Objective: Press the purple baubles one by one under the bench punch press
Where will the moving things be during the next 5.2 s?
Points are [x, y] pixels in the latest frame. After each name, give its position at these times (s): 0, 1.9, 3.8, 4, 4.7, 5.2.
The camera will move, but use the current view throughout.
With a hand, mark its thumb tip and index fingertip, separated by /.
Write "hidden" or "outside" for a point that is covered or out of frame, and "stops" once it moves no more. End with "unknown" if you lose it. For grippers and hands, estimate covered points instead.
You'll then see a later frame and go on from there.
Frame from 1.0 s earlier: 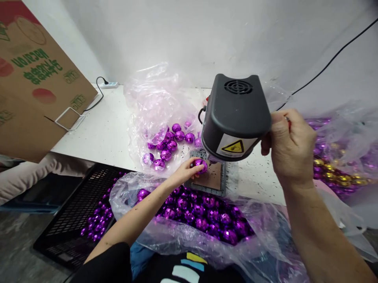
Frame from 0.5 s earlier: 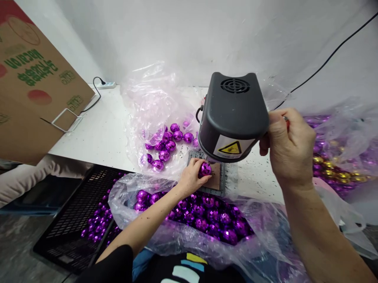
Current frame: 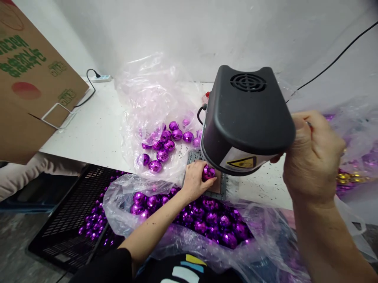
purple faceted bauble: hidden hidden [187, 135] [180, 140] [197, 172] [204, 169]
left hand: [215, 176]/[211, 167] [214, 181]/[213, 169] [185, 139]/[190, 135] [182, 143]/[186, 133] [197, 169]/[199, 164] [208, 175]/[204, 162]

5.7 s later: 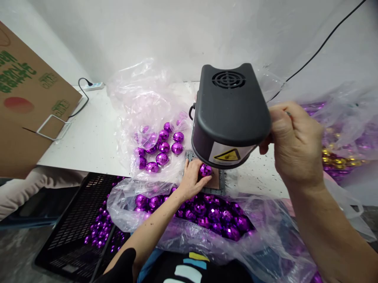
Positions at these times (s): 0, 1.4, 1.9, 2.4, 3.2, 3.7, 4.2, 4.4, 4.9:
press lever with red knob: hidden [260, 190] [258, 190] [255, 191] [290, 120] stops
purple faceted bauble: [177, 148] [177, 148] [177, 148] [177, 148] [177, 149] [184, 163] [191, 175] [195, 172] [204, 170]
left hand: [210, 176]/[207, 162] [212, 176]/[211, 165] [212, 176]/[208, 164] [211, 176]/[209, 164] [181, 147]/[178, 143] [183, 158]/[187, 154] [194, 172]/[195, 164] [202, 175]/[196, 165] [211, 174]/[205, 165]
right hand: [271, 108]/[261, 124] [244, 183]/[244, 184] unknown

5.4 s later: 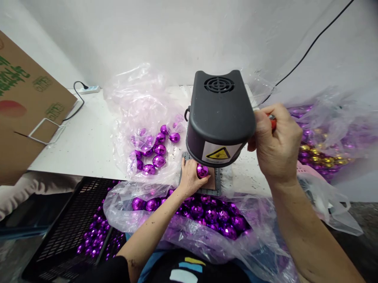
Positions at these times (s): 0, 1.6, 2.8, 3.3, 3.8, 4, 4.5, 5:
press lever with red knob: [272, 123] [231, 179] [271, 123] stops
purple faceted bauble: [158, 161] [158, 161] [157, 161] [158, 153] [187, 172] [186, 172] [198, 171] [203, 171]
left hand: [207, 174]/[203, 163] [208, 175]/[204, 167] [162, 157]/[161, 159] [161, 148]/[162, 152] [188, 169]/[190, 170] [192, 173]/[189, 167] [204, 178]/[198, 164] [209, 176]/[205, 165]
right hand: [255, 110]/[251, 124] [226, 175]/[223, 173] [251, 112]/[251, 125] [253, 110]/[251, 125] stops

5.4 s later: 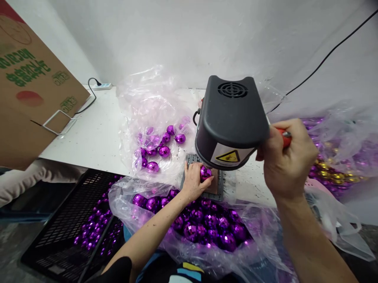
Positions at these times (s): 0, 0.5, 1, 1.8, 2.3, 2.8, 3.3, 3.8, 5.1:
press lever with red knob: [284, 138] [274, 173] [278, 158] [268, 186] [255, 195] [253, 196] [238, 187] [283, 131] [283, 131]
left hand: [211, 176]/[206, 166] [210, 177]/[207, 168] [211, 177]/[207, 170] [210, 177]/[208, 171] [210, 175]/[206, 168] [210, 175]/[207, 168] [210, 176]/[207, 167] [209, 178]/[204, 168] [169, 152]/[167, 144]
right hand: [264, 129]/[261, 137] [258, 166]/[258, 161] [263, 152]/[255, 153] [249, 177]/[250, 174] [240, 184]/[242, 178] [238, 184]/[237, 186] [230, 181]/[229, 183] [266, 115]/[263, 131] [262, 116]/[263, 131]

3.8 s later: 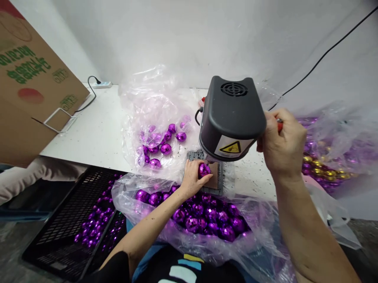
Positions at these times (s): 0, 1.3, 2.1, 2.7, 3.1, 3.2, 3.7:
press lever with red knob: [279, 125] [279, 125] [278, 124] [277, 124] [278, 122] [278, 123] [278, 138]
purple faceted bauble: [166, 149] [167, 147] [199, 166] [207, 168] stops
left hand: [210, 173]/[205, 164] [171, 148]/[169, 141] [203, 169]/[200, 161] [209, 173]/[207, 164] stops
right hand: [264, 111]/[261, 127] [261, 112]/[261, 127] [263, 110]/[261, 125] [262, 111]/[259, 125] [262, 111]/[258, 125] [261, 112]/[259, 125] [260, 131]/[258, 135]

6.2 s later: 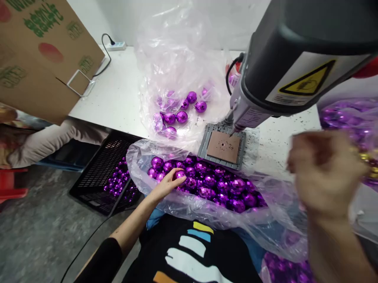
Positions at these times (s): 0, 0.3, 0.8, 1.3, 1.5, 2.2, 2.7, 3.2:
purple faceted bauble: [180, 176] [183, 184] [188, 184] [185, 176] [189, 170] hidden hidden hidden
purple faceted bauble: [182, 117] [182, 117] [182, 117] [182, 117] [182, 117] [184, 116] [208, 136] [219, 138]
left hand: [186, 176]/[185, 170] [190, 186]/[190, 177] [194, 187]/[193, 176] [188, 165]/[190, 170] [194, 167]/[194, 165] [185, 117]/[189, 108] [209, 131]/[211, 132] [225, 142]/[221, 131]
right hand: [285, 144]/[281, 138] [206, 197]/[204, 188] [210, 200]/[209, 189] [211, 199]/[212, 187] [211, 200]/[210, 186] [228, 194]/[223, 180] [233, 186]/[226, 173] [233, 188]/[227, 175]

